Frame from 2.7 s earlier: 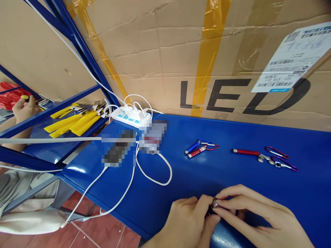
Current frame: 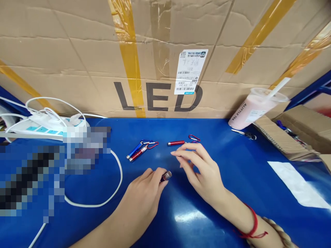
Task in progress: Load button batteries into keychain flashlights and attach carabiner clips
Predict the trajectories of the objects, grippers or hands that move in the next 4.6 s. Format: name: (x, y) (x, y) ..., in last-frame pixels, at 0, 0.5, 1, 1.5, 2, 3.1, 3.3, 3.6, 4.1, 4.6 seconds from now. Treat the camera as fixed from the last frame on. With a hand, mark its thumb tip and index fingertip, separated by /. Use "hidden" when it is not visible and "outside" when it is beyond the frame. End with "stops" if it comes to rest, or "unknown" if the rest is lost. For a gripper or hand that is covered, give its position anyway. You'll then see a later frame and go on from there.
purple keychain flashlight body: (165, 177) (161, 180) (163, 175) (168, 183) (166, 182) (163, 176) (163, 179) (163, 184) (167, 188) (168, 188)
silver flashlight end cap: (182, 154) (173, 161) (169, 168) (174, 178) (172, 177) (172, 170) (171, 174) (171, 178) (173, 184) (173, 185)
left hand: (162, 178)/(168, 180) (165, 182)/(169, 182) (166, 176)/(172, 177) (168, 180)/(176, 182) (165, 179)/(172, 179) (163, 177)/(174, 172) (165, 179)/(175, 177) (165, 184)/(174, 184) (165, 189)/(175, 189) (164, 187)/(172, 186)
right hand: (181, 157)/(171, 154) (170, 162)/(168, 161) (170, 166)/(169, 169) (172, 179)/(176, 181) (169, 180)/(181, 185) (175, 173)/(172, 172) (176, 173)/(173, 176) (176, 174)/(175, 182) (171, 183)/(176, 189) (172, 183)/(176, 195)

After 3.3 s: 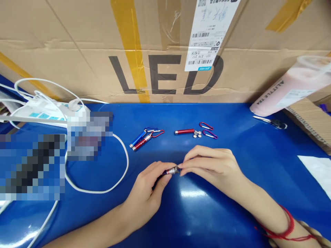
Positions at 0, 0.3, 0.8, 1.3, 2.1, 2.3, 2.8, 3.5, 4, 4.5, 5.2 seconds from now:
purple keychain flashlight body: (169, 172) (168, 177) (172, 182) (173, 183) (164, 170) (165, 172) (167, 177) (172, 179) (171, 176) (171, 177) (171, 178)
silver flashlight end cap: (178, 169) (178, 174) (181, 181) (181, 181) (172, 169) (173, 170) (177, 175) (178, 178) (176, 174) (177, 175) (176, 178)
left hand: (170, 173)/(182, 171) (170, 177)/(180, 179) (171, 183)/(182, 184) (170, 181)/(179, 180) (163, 172)/(175, 168) (164, 173)/(176, 172) (165, 178)/(171, 186) (167, 179)/(174, 186) (166, 175)/(174, 180) (167, 177)/(174, 182) (166, 179)/(174, 187)
right hand: (184, 168)/(179, 170) (184, 168)/(181, 177) (177, 178)/(183, 185) (179, 177)/(182, 191) (175, 173)/(175, 169) (178, 169)/(174, 172) (177, 169)/(179, 179) (175, 171)/(178, 182) (175, 172)/(179, 177) (175, 171)/(179, 178) (175, 172)/(184, 188)

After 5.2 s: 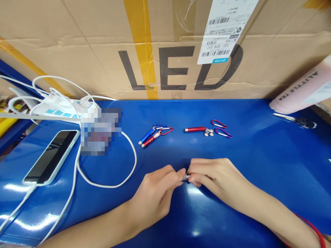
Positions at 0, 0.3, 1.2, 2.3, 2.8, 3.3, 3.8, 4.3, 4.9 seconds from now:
purple keychain flashlight body: (183, 178) (184, 177) (183, 177) (174, 170) (176, 175) (183, 181) (181, 175) (176, 174) (178, 179)
silver flashlight end cap: (188, 178) (188, 175) (186, 176) (185, 168) (188, 173) (190, 180) (188, 174) (184, 173) (188, 180)
left hand: (177, 178)/(186, 187) (178, 177)/(187, 183) (176, 177)/(184, 183) (176, 172)/(188, 167) (177, 176)/(186, 178) (180, 180)/(186, 188) (178, 174)/(192, 168) (178, 175)/(190, 174) (178, 179)/(189, 183)
right hand: (187, 171)/(197, 188) (185, 170)/(198, 190) (186, 171)/(191, 188) (190, 168)/(187, 168) (195, 166)/(189, 172) (188, 172)/(191, 182) (191, 168)/(189, 176) (197, 168)/(187, 173) (196, 171)/(193, 181)

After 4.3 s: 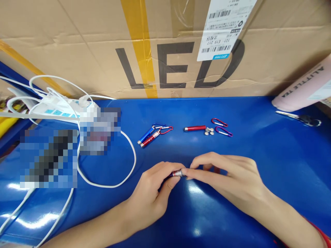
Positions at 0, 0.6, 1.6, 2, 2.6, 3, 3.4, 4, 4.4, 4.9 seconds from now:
purple keychain flashlight body: (175, 174) (177, 179) (183, 183) (179, 181) (174, 176) (177, 180) (176, 181) (174, 179) (175, 180) (183, 183)
silver flashlight end cap: (184, 173) (187, 180) (188, 182) (188, 180) (184, 175) (186, 179) (186, 181) (185, 177) (187, 177) (188, 182)
left hand: (177, 175)/(189, 174) (178, 179)/(188, 183) (176, 180)/(186, 189) (177, 180)/(191, 174) (176, 176)/(188, 174) (178, 180)/(188, 186) (176, 182)/(186, 185) (175, 178)/(182, 180) (177, 179)/(180, 186) (177, 181)/(183, 190)
right hand: (197, 167)/(186, 173) (195, 171)/(192, 181) (181, 179)/(191, 184) (181, 179)/(193, 184) (193, 172)/(187, 174) (187, 173)/(187, 180) (180, 176)/(186, 180) (183, 175)/(186, 177) (180, 176)/(187, 180) (185, 182)/(186, 192)

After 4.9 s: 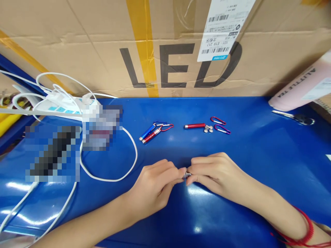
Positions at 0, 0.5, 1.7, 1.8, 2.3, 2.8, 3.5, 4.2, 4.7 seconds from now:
purple keychain flashlight body: (184, 176) hidden (172, 174) (171, 174) (178, 174) (180, 173) (181, 179) (175, 170) (169, 165)
silver flashlight end cap: (188, 174) hidden (182, 172) (182, 173) (186, 174) (187, 171) (190, 179) (185, 169) (181, 162)
left hand: (178, 174)/(184, 182) (175, 174)/(190, 172) (184, 173)/(189, 183) (184, 173)/(189, 186) (181, 175)/(186, 182) (184, 174)/(192, 173) (182, 177)/(190, 182) (178, 170)/(186, 170) (177, 163)/(181, 165)
right hand: (186, 174)/(186, 185) (184, 173)/(200, 201) (194, 167)/(181, 173) (195, 168)/(181, 173) (194, 168)/(183, 170) (189, 167)/(190, 172) (183, 179)/(190, 182) (181, 168)/(192, 176) (186, 164)/(184, 158)

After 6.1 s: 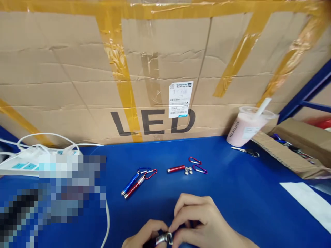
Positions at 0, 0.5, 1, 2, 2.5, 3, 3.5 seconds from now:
purple keychain flashlight body: hidden hidden outside (184, 243) (184, 242) (180, 238) (177, 234)
silver flashlight end cap: (170, 238) outside outside (203, 241) (199, 234) (196, 234) hidden
right hand: (164, 245)/(167, 232) outside outside outside/(205, 244) (199, 239)/(202, 235) (200, 234)/(195, 232) (198, 232)/(194, 226)

